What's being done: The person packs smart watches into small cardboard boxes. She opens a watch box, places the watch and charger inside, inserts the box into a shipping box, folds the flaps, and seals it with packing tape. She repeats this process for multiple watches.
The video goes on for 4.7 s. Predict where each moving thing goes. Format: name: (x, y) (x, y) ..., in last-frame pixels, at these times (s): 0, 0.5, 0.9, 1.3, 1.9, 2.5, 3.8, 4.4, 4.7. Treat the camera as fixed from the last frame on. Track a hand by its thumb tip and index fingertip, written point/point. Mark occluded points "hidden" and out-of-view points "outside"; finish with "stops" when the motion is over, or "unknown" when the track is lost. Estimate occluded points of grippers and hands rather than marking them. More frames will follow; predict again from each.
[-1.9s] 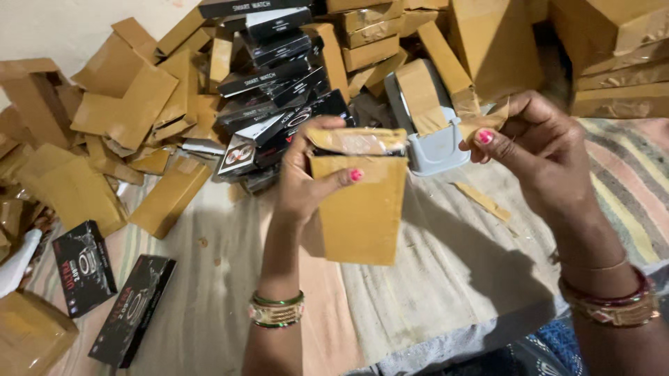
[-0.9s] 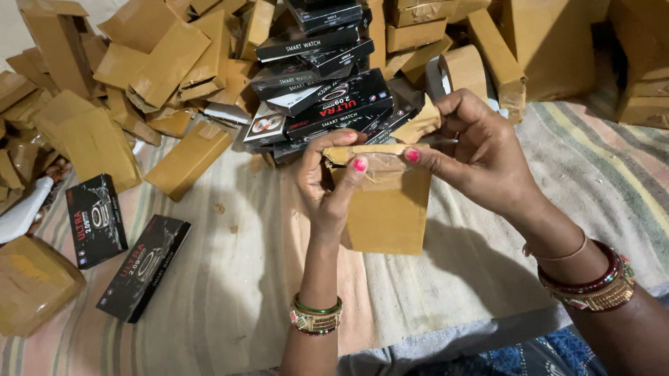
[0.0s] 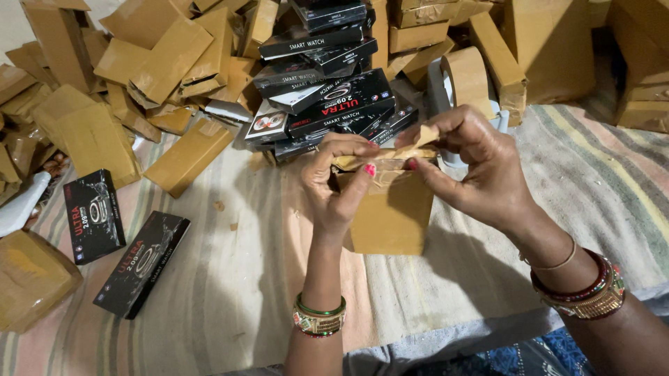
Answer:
brown cardboard shipping box: (388, 203) (381, 202) (369, 213) (369, 208) (375, 208) (374, 205) (411, 180) (400, 195) (397, 196)
strip of brown packing tape: (418, 141) (429, 151) (362, 175) (354, 177) (372, 164) hidden hidden hidden hidden
left hand: (367, 166)/(365, 154) (342, 165)/(350, 174) (343, 184)/(355, 158) (366, 174)/(349, 165) (360, 169)/(350, 169) (329, 157)/(324, 138) (313, 201)/(298, 174) (376, 197)/(353, 177) (377, 198)/(350, 177)
right hand: (416, 164)/(426, 139) (441, 162)/(447, 148) (362, 186)/(387, 173) (368, 185)/(387, 180) (378, 184)/(382, 118) (364, 195)/(343, 175) (374, 218)/(367, 181) (424, 185)/(437, 148) (436, 185)/(445, 153)

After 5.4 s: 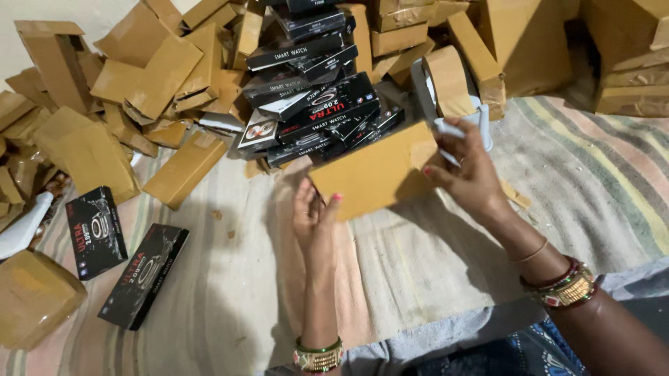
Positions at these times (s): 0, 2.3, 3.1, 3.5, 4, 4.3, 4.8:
black smart watch box lid: (144, 276) (144, 276) (144, 276) (144, 276) (114, 298) (163, 258) (335, 220)
left hand: (336, 195)/(318, 176) (318, 199)/(314, 192) (167, 226)/(204, 206) (144, 257)/(157, 253) (88, 326)/(65, 364) (131, 289)/(120, 284) (278, 220)/(300, 202)
right hand: (427, 168)/(447, 120) (616, 1)/outside (357, 162)/(358, 154) (352, 162)/(354, 156) (356, 173)/(354, 165) (353, 179)/(348, 169) (359, 253)/(317, 197)

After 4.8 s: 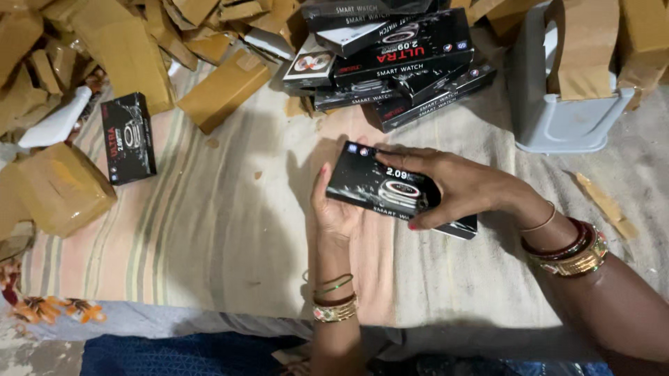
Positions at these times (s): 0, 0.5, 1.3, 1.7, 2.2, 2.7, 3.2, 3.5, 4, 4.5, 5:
black smart watch box lid: (400, 190) (401, 180) (463, 118) (503, 149) (493, 157) (474, 161) stops
white watch box tray: hidden (394, 199) (384, 204) (369, 158) (303, 210) (328, 210) (342, 204) (336, 202) (305, 215) (318, 209) (344, 200)
black ribbed watch strap: hidden hidden (366, 206) (375, 189) (386, 168) (371, 182) (326, 188) (309, 205) (291, 222) (302, 213) (333, 203)
black watch strap with buckle: hidden hidden hidden hidden (379, 183) hidden hidden hidden (356, 205) (379, 190) (339, 189)
white charging cable: hidden hidden (398, 228) (389, 210) stops
smart watch body: hidden hidden (417, 219) (392, 213) (362, 206) (362, 206) (362, 206) (362, 206) (362, 206) (362, 206) hidden
left hand: (328, 167)/(357, 149) (380, 191)/(370, 160) (324, 186)/(365, 157) (391, 130)/(332, 109) (262, 210)/(287, 164) (275, 191)/(333, 168) (286, 184)/(320, 163) (281, 185)/(309, 170) (247, 217)/(303, 170) (260, 198)/(320, 165) (294, 184)/(332, 162)
right hand: (416, 227)/(380, 149) (404, 206)/(391, 151) (448, 135)/(423, 99) (462, 182)/(444, 120) (439, 171)/(441, 128) (394, 177)/(375, 172) (350, 202)/(340, 193) (347, 215)/(325, 214) (363, 207)/(353, 198) (384, 195)/(382, 176) (341, 198)/(340, 195)

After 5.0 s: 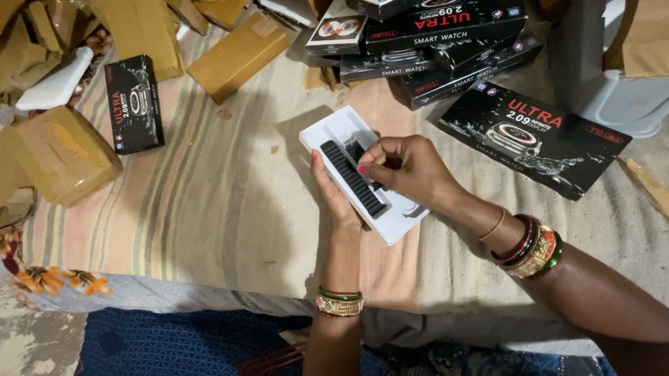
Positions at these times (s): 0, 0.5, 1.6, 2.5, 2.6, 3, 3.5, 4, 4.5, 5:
white watch box tray: (364, 175) (371, 165) (348, 162) (353, 163) (353, 164) (331, 171) (341, 170) (343, 169) (406, 179) (400, 169)
black ribbed watch strap: (352, 179) (357, 168) (331, 167) (339, 167) (335, 166) (315, 178) (325, 174) (328, 171) (388, 181) (382, 173)
black watch strap with buckle: (363, 163) (385, 156) (335, 172) (344, 173) (340, 172) (321, 181) (330, 180) (333, 179) (394, 189) (388, 179)
white charging cable: (410, 189) (410, 189) (410, 189) (348, 140) (348, 142) (322, 149) (335, 148) (339, 147) (405, 157) (403, 146)
smart watch body: hidden hidden hidden hidden hidden (395, 194) (453, 84) (543, 77) (470, 76) (443, 179)
left hand: (312, 155)/(352, 134) (334, 144)/(357, 133) (292, 146)/(329, 118) (297, 146)/(330, 119) (293, 149)/(332, 118) (269, 168)/(312, 123) (283, 154)/(326, 119) (288, 151)/(331, 115) (344, 150)/(395, 122) (339, 149)/(382, 118)
right hand: (363, 172)/(363, 169) (384, 147)/(383, 135) (401, 138)/(395, 133) (367, 150)/(366, 122) (382, 135)/(379, 125) (391, 220)/(382, 180) (484, 61)/(444, 65) (593, 29)/(537, 65) (478, 68)/(469, 74) (450, 177)/(445, 167)

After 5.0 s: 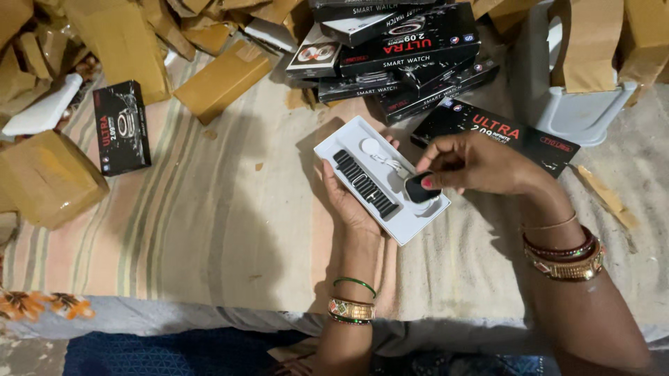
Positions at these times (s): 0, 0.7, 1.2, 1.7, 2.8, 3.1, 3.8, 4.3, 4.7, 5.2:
black smart watch box lid: (495, 142) (495, 142) (490, 145) (484, 135) (400, 182) (410, 186) (421, 173) (426, 165) (502, 133) outside
white watch box tray: (382, 180) (389, 180) (401, 192) (397, 181) hidden hidden hidden hidden hidden hidden
black ribbed watch strap: (365, 184) (373, 184) (380, 191) (377, 182) hidden hidden hidden hidden hidden hidden
black watch strap with buckle: (370, 189) (378, 190) (383, 198) (382, 189) hidden hidden hidden hidden hidden hidden
white charging cable: (384, 158) (393, 158) (409, 175) (399, 161) hidden hidden hidden hidden hidden hidden
smart watch body: (421, 188) (429, 205) (430, 229) (434, 207) hidden hidden hidden hidden hidden hidden
brown cardboard shipping box: (224, 80) (224, 80) (224, 80) (224, 80) (224, 80) (224, 80) (224, 80) (233, 77) (352, 180) (426, 213)
left hand: (323, 162)/(363, 132) (336, 156)/(376, 136) (348, 149)/(411, 141) (336, 159)/(382, 136) (360, 160)/(350, 135) (353, 132)/(350, 132) (228, 77)/(241, 82) (210, 101)/(231, 110) (313, 201)/(328, 213) (461, 212)/(465, 203)
right hand: (427, 186)/(423, 177) (437, 207)/(441, 200) (483, 198)/(504, 133) (487, 181)/(532, 128) (418, 215)/(428, 160) (424, 209)/(421, 164) (448, 185)/(440, 165) (458, 173)/(452, 162) (505, 182)/(533, 123) outside

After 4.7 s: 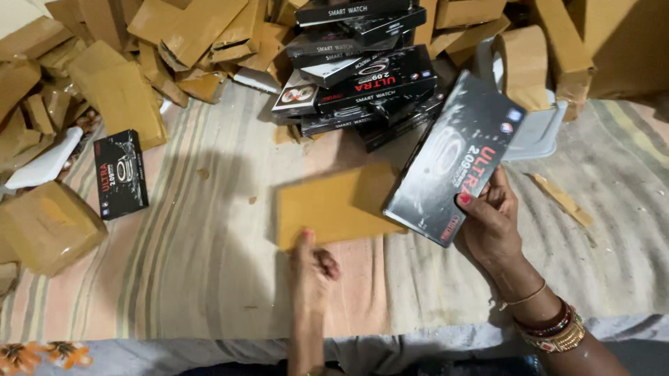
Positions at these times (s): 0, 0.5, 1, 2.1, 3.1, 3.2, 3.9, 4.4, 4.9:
black smart watch box lid: (456, 159) (591, 152) (668, 175) (582, 220) (504, 211) (485, 210) (492, 216) hidden hidden
brown cardboard shipping box: (340, 207) (403, 225) (417, 222) (418, 225) (416, 227) (414, 228) (467, 224) (437, 212) (452, 214)
left hand: (306, 230)/(320, 241) (433, 224)/(435, 217) (479, 245)/(474, 218) (480, 257)/(459, 178) (433, 280)/(444, 175) (428, 273)/(446, 174) (487, 265)/(486, 157) (481, 238)/(459, 142) (514, 223)/(479, 160)
right hand: (462, 196)/(477, 149) (589, 175)/(600, 167) (636, 194)/(657, 181) (554, 250)/(570, 237) (497, 239)/(514, 220) (477, 240)/(487, 223) (525, 242)/(500, 222) (494, 229)/(483, 201) (511, 209)/(507, 181)

